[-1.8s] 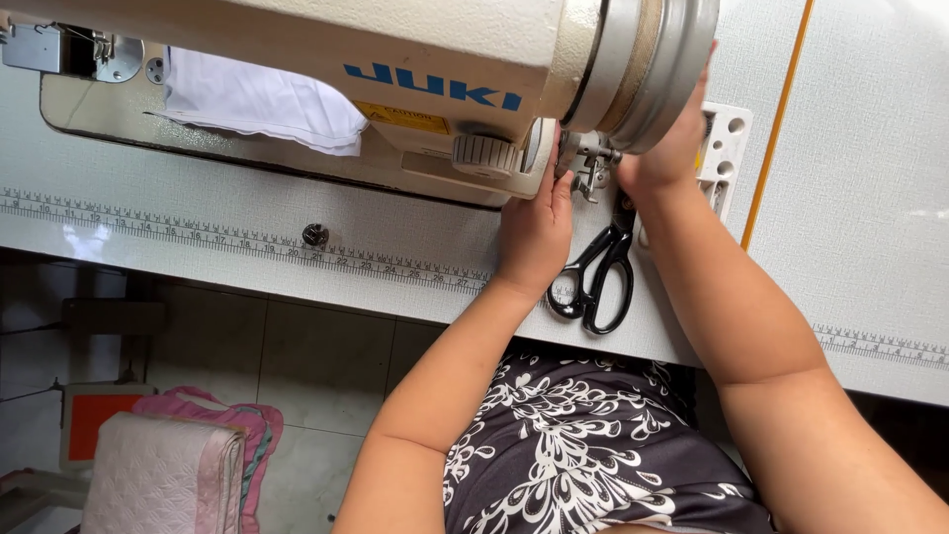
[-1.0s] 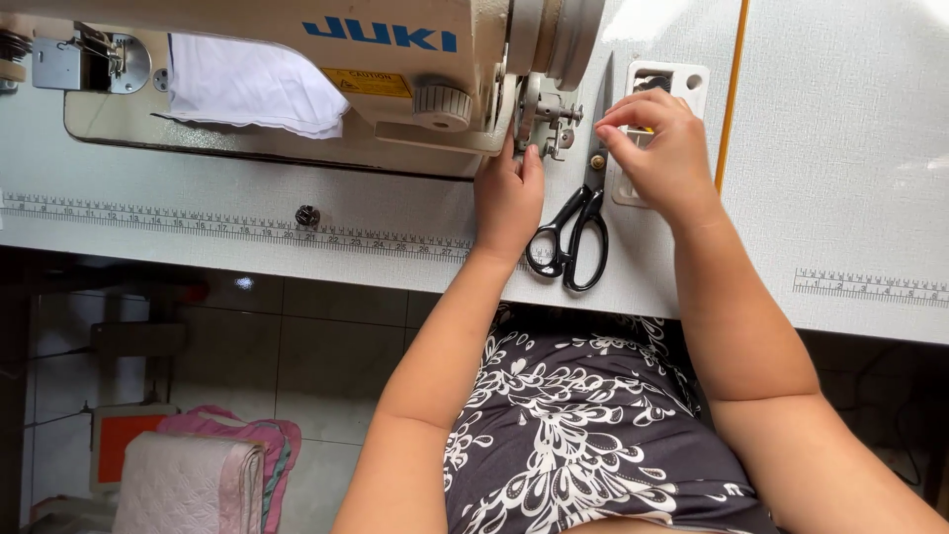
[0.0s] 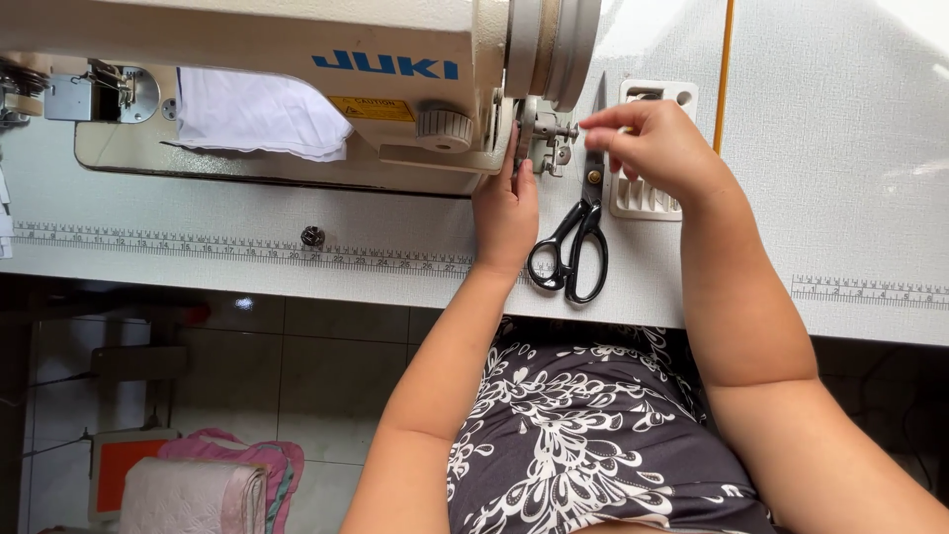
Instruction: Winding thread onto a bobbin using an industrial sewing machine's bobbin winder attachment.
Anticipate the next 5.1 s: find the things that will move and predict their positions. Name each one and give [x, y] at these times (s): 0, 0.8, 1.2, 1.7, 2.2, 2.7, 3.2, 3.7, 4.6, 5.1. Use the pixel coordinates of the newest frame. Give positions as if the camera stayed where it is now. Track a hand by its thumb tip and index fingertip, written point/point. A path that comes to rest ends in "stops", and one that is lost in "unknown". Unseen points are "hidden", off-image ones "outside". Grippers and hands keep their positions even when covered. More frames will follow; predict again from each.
right hand: [586, 140]/[578, 133] [580, 153]/[577, 148] [579, 118]/[582, 121] [582, 160]/[580, 161] [589, 119]/[596, 122] [585, 142]/[590, 141] [582, 149]/[588, 149] [587, 115]/[594, 122] [584, 116]/[593, 125] [588, 148]/[587, 150]

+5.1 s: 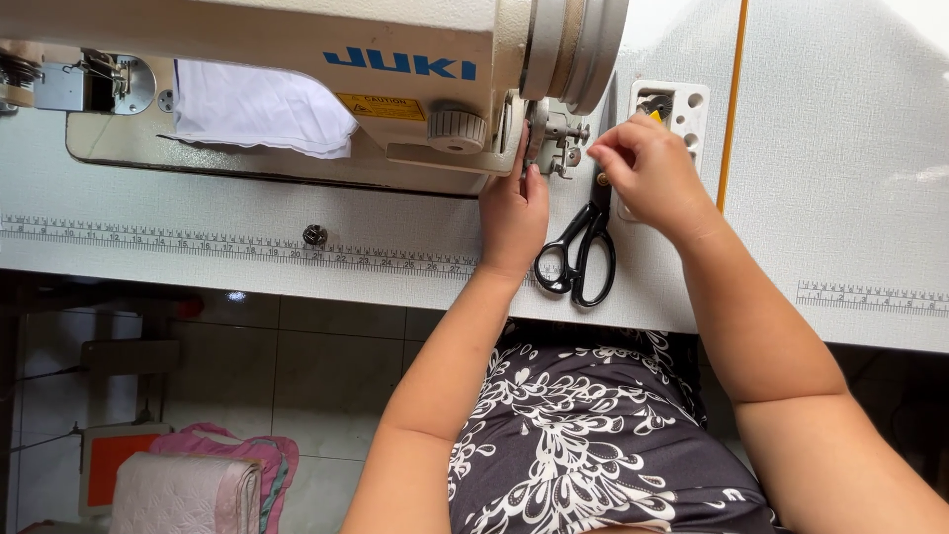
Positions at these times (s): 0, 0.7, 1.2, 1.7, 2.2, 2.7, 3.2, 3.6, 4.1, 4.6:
small metal bobbin: [583, 132] [583, 132] [583, 132] [583, 132] [585, 130] [584, 127] [583, 120] [586, 115] [582, 107] [582, 107]
left hand: [531, 176]/[525, 135] [532, 173]/[526, 123] [530, 173]/[525, 124] [531, 171]/[524, 123] [534, 173]/[521, 127] [537, 150]/[527, 118] [536, 136]/[525, 119] [539, 130]/[532, 127] [541, 118]/[533, 128] [541, 121]/[532, 128]
right hand: [597, 147]/[597, 150] [603, 125]/[594, 121] [603, 72]/[597, 87] [647, 43]/[648, 23] [594, 145]/[590, 114] [590, 136]/[589, 115] [589, 125]/[583, 109] [591, 118]/[584, 104] [565, 153]/[588, 100] [573, 138]/[592, 77]

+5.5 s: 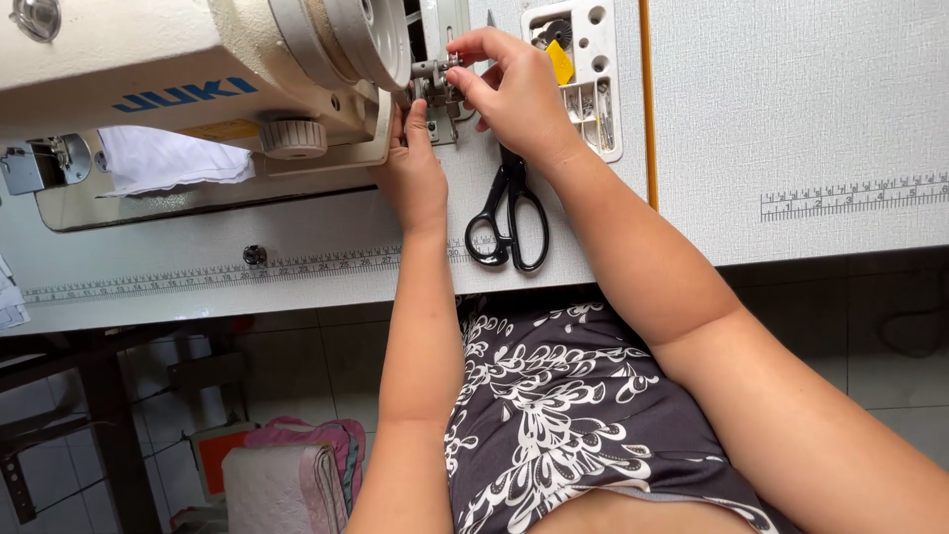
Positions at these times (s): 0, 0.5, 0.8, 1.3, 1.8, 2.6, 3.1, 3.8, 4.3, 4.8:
small metal bobbin: [452, 64] [449, 65] [444, 64] [447, 67] [447, 72] [438, 69] [435, 66] [431, 66] [423, 63] [444, 69]
left hand: [417, 104]/[406, 88] [413, 101]/[402, 87] [418, 105]/[401, 93] [416, 109]/[399, 91] [416, 105]/[384, 80] [420, 106]/[390, 84] [424, 105]/[401, 84] [421, 101]/[396, 82] [423, 101]/[401, 82] [418, 103]/[397, 91]
right hand: [451, 73]/[446, 53] [447, 74]/[443, 50] [448, 71]/[439, 50] [458, 95]/[448, 53] [453, 94]/[449, 69] [444, 80]/[441, 54] [446, 45]/[443, 57] [438, 55]/[467, 74] [440, 55]/[466, 77] [455, 71]/[444, 56]

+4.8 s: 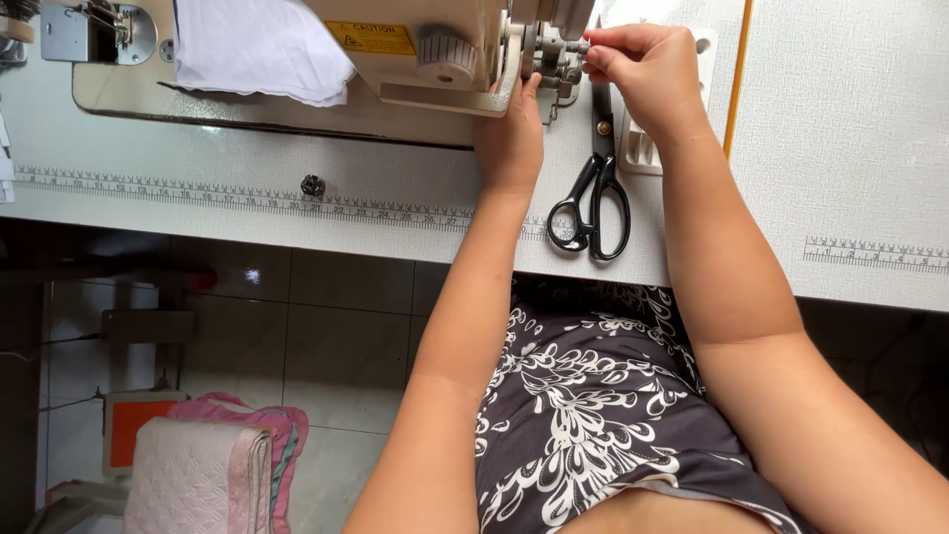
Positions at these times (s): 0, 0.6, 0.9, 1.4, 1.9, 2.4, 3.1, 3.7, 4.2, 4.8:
left hand: [536, 76]/[519, 60] [531, 73]/[523, 65] [532, 75]/[525, 62] [534, 72]/[520, 59] [534, 75]/[528, 61] [547, 81]/[524, 51] [259, 179]/[209, 168] [247, 177]/[214, 149] [238, 175]/[192, 143] [70, 57]/[43, 31]
right hand: [590, 52]/[583, 37] [586, 54]/[581, 29] [578, 66]/[579, 26] [575, 77]/[588, 24] [564, 84]/[588, 16] [566, 90]/[597, 18] [708, 110]/[724, 79] [714, 110]/[720, 80] [716, 108]/[720, 81] [728, 112]/[725, 81]

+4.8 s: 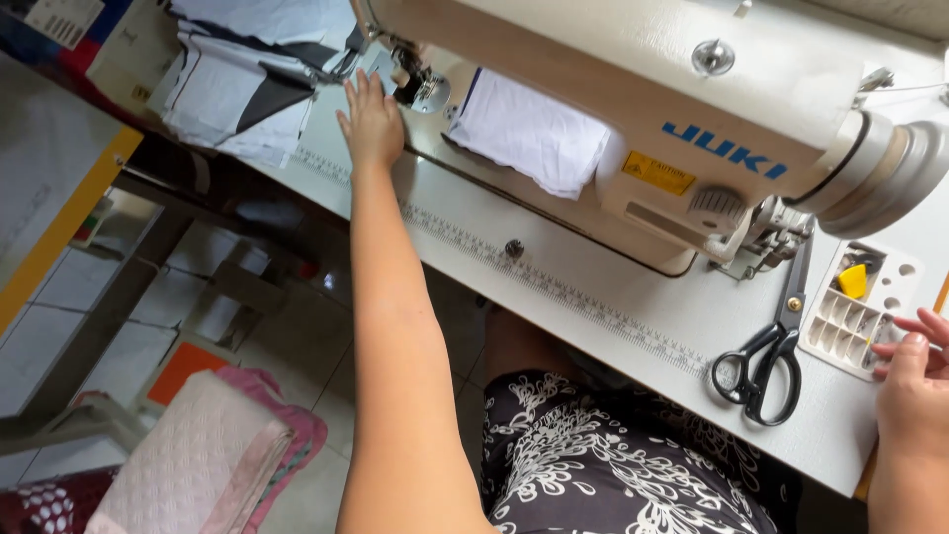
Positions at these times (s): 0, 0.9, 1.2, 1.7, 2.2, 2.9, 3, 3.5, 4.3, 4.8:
metal slide plate: [378, 70] [379, 78] [391, 83] [400, 89] [407, 93] stops
left hand: [385, 98]/[373, 75] [371, 108]/[359, 67] [371, 112]/[362, 67] [372, 116]/[368, 67] [369, 152]/[350, 115] [446, 229]/[429, 200] stops
right hand: [919, 338]/[921, 310] [924, 350]/[917, 321] [924, 345]/[916, 317] [922, 345]/[916, 317] [911, 341]/[908, 315] [900, 340]/[906, 314] stops

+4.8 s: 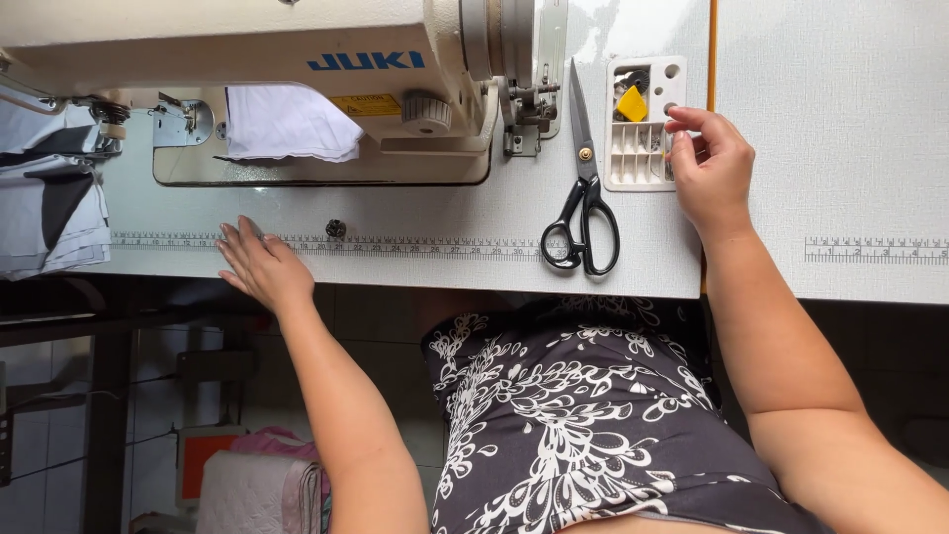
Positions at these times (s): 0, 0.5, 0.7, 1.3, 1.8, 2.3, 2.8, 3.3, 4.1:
left hand: [268, 238]/[241, 219] [290, 230]/[268, 208] [412, 196]/[400, 172] [442, 189]/[425, 158] [443, 192]/[429, 164] [443, 193]/[429, 164] [443, 193]/[430, 165] [448, 193]/[430, 171] [455, 193]/[437, 172]
right hand: [683, 136]/[670, 112] [638, 154]/[624, 135] [648, 149]/[635, 128] [656, 146]/[642, 124] stops

